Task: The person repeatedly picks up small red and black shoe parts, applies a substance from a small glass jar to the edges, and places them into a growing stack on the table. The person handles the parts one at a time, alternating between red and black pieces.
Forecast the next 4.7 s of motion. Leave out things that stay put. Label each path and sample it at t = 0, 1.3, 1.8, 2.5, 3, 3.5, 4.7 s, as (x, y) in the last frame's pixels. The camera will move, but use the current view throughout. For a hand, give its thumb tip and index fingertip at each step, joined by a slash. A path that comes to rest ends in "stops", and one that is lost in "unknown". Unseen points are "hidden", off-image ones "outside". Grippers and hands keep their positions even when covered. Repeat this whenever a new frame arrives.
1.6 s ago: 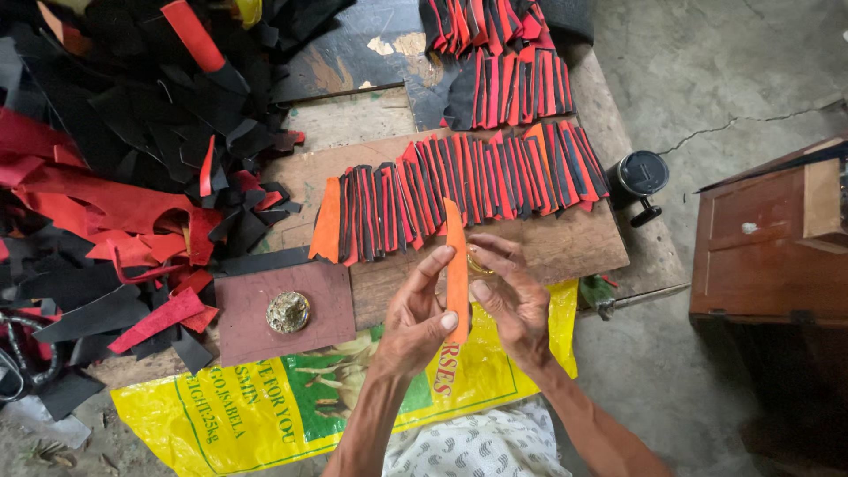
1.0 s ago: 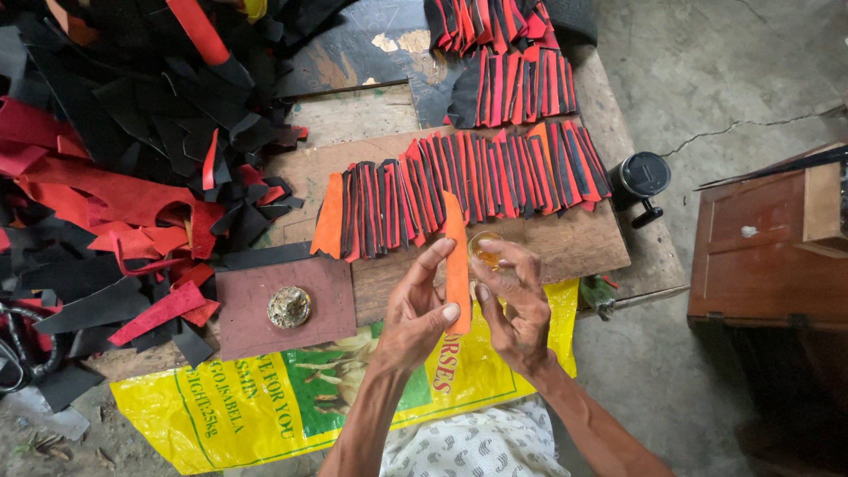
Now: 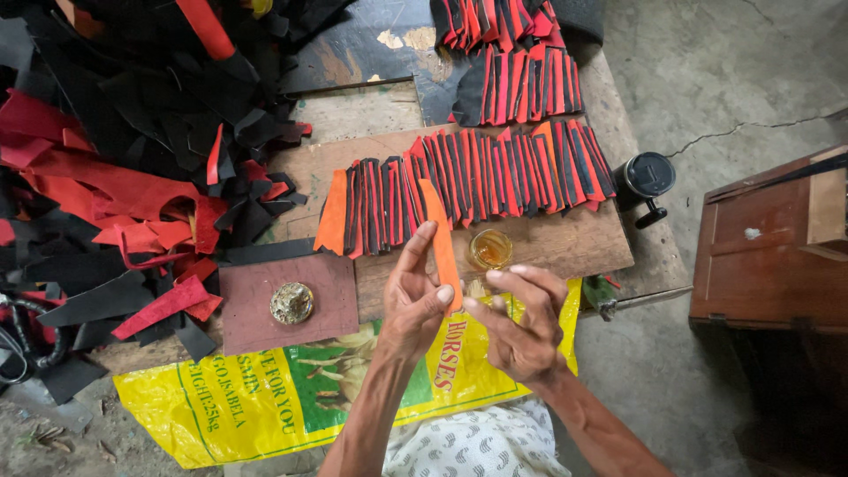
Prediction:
orange leather strip: (441, 242) (478, 139) (485, 83) (487, 89) (469, 88) stops
black leather strip: (440, 21) (440, 21) (440, 21) (440, 21) (457, 13) (402, 63) (419, 276)
left hand: (448, 292)/(431, 227) (471, 174)/(467, 134) (477, 104)/(485, 81) (478, 108)/(486, 87) (454, 48)/(453, 38) (397, 66)/(396, 63) (420, 285)/(419, 261)
right hand: (496, 302)/(469, 302) (532, 221)/(567, 172) (532, 145)/(554, 104) (536, 163)/(550, 124) (532, 175)/(544, 139) (538, 240)/(515, 223) (530, 267)/(507, 259)

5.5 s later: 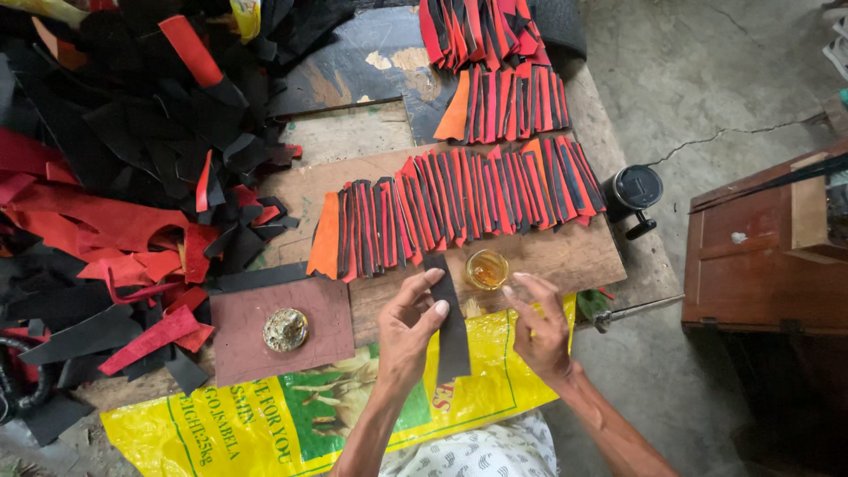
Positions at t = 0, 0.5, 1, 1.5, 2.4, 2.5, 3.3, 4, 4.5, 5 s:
black leather strip: (448, 318) (455, 329) (455, 324) (448, 317) (426, 291) (420, 285) (386, 303) (375, 294) (375, 288) (380, 286)
left hand: (446, 307)/(442, 273) (460, 320)/(456, 269) (459, 314)/(456, 264) (452, 305)/(444, 254) (433, 286)/(418, 256) (431, 299)/(416, 258) (408, 327)/(380, 264) (402, 330)/(376, 264) (401, 328)/(373, 261) (406, 323)/(374, 259)
right hand: (524, 310)/(506, 288) (484, 294)/(479, 261) (485, 304)/(473, 270) (477, 315)/(465, 288) (499, 328)/(483, 301) (481, 323)/(469, 287) (425, 347)/(413, 300) (415, 353)/(411, 318) (422, 347)/(416, 328) (428, 361)/(417, 328)

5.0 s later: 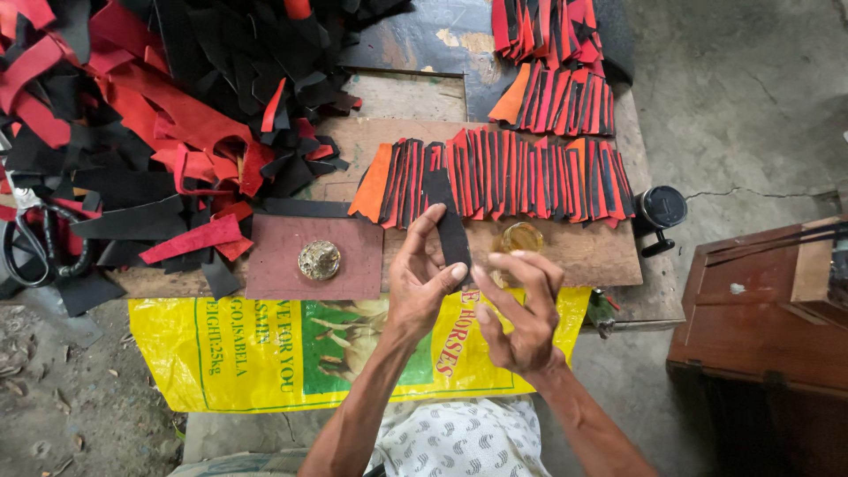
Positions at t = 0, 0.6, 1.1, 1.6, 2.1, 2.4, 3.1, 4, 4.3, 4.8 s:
black leather strip: (449, 228) (453, 226) (451, 226) (456, 249) (464, 253) (483, 259) (465, 268) (481, 271) (469, 275) (469, 277)
left hand: (464, 268)/(441, 209) (468, 270)/(446, 210) (466, 266)/(441, 208) (453, 268)/(449, 228) (463, 276)/(462, 227) (466, 283)/(483, 235) (471, 259)/(474, 230) (487, 269)/(490, 233) (474, 272)/(474, 234) (473, 274)/(475, 238)
right hand: (482, 303)/(480, 269) (502, 305)/(484, 258) (495, 308)/(480, 261) (520, 296)/(506, 263) (505, 289)/(483, 267) (530, 244)/(510, 209) (562, 267)/(541, 250) (543, 262)/(534, 242) (537, 268)/(568, 216) (540, 284)/(525, 264)

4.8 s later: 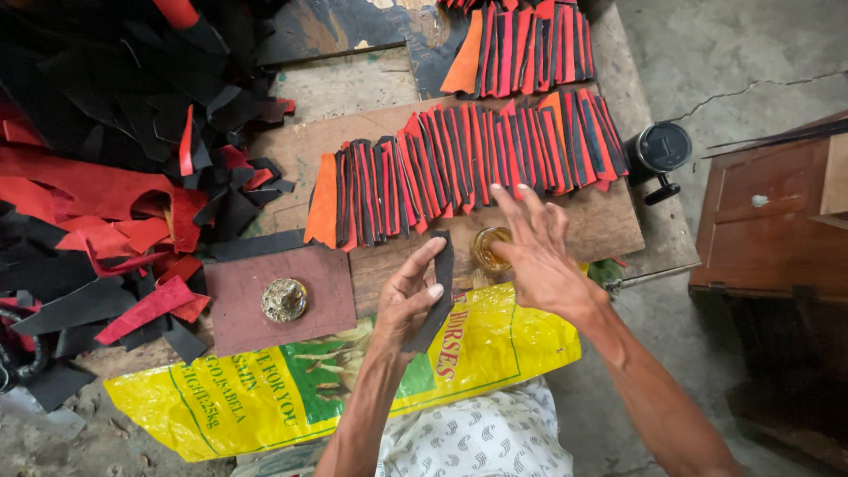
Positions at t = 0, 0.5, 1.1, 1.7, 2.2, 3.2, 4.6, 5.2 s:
black leather strip: (439, 293) (445, 291) (459, 309) (456, 302) (436, 240) (489, 51) (465, 51) (465, 51)
pinkish-red leather strip: outside outside outside outside outside outside outside (417, 54)
left hand: (441, 292)/(440, 243) (447, 290)/(448, 239) (462, 303)/(466, 247) (459, 299)/(461, 243) (435, 236)/(425, 197) (478, 71)/(485, 37) (437, 3)/(437, 11) (394, 78)/(391, 64)
right hand: (524, 279)/(503, 258) (544, 284)/(518, 270) (486, 285)/(484, 242) (504, 285)/(480, 268) (593, 270)/(586, 255) (548, 208)/(564, 169) (544, 186)/(554, 151) (533, 270)/(501, 245)

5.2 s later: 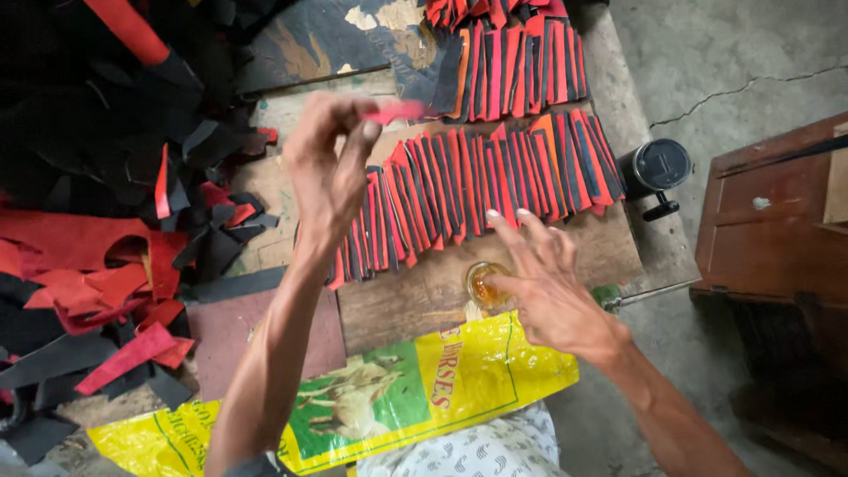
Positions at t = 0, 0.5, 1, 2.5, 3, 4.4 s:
pinkish-red leather strip: (394, 111) (370, 306) (451, 341) (468, 345) (462, 330) (453, 300)
left hand: (372, 127)/(368, 113) (351, 262)/(348, 244) (450, 353)/(440, 295) (466, 359)/(454, 286) (457, 350)/(435, 276) (456, 350)/(434, 275)
right hand: (525, 310)/(491, 285) (537, 327)/(505, 308) (521, 321)/(510, 313) (506, 337)/(482, 332) (507, 345)/(485, 362) (513, 351)/(477, 341)

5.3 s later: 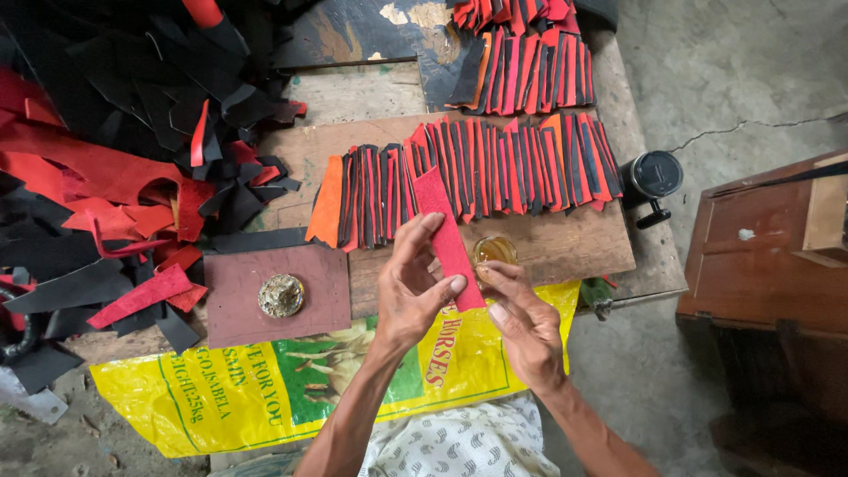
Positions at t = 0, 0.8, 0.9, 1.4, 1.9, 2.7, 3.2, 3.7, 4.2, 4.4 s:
pinkish-red leather strip: (448, 240) (446, 239) (438, 232) (444, 240) (426, 236) (435, 156) (472, 84) (474, 82) (466, 94) (466, 94)
left hand: (463, 282)/(438, 220) (464, 275)/(434, 214) (458, 271)/(428, 212) (461, 273)/(430, 214) (446, 269)/(413, 210) (448, 186)/(433, 132) (469, 90)/(479, 62) (470, 97)/(482, 66) (457, 22)/(465, 12) (458, 11)/(464, 8)
right hand: (496, 309)/(483, 273) (488, 317)/(478, 281) (486, 315)/(478, 282) (478, 309)/(477, 275) (480, 304)/(482, 276) (482, 245)/(487, 206) (533, 205)/(532, 176) (535, 202)/(537, 176) stops

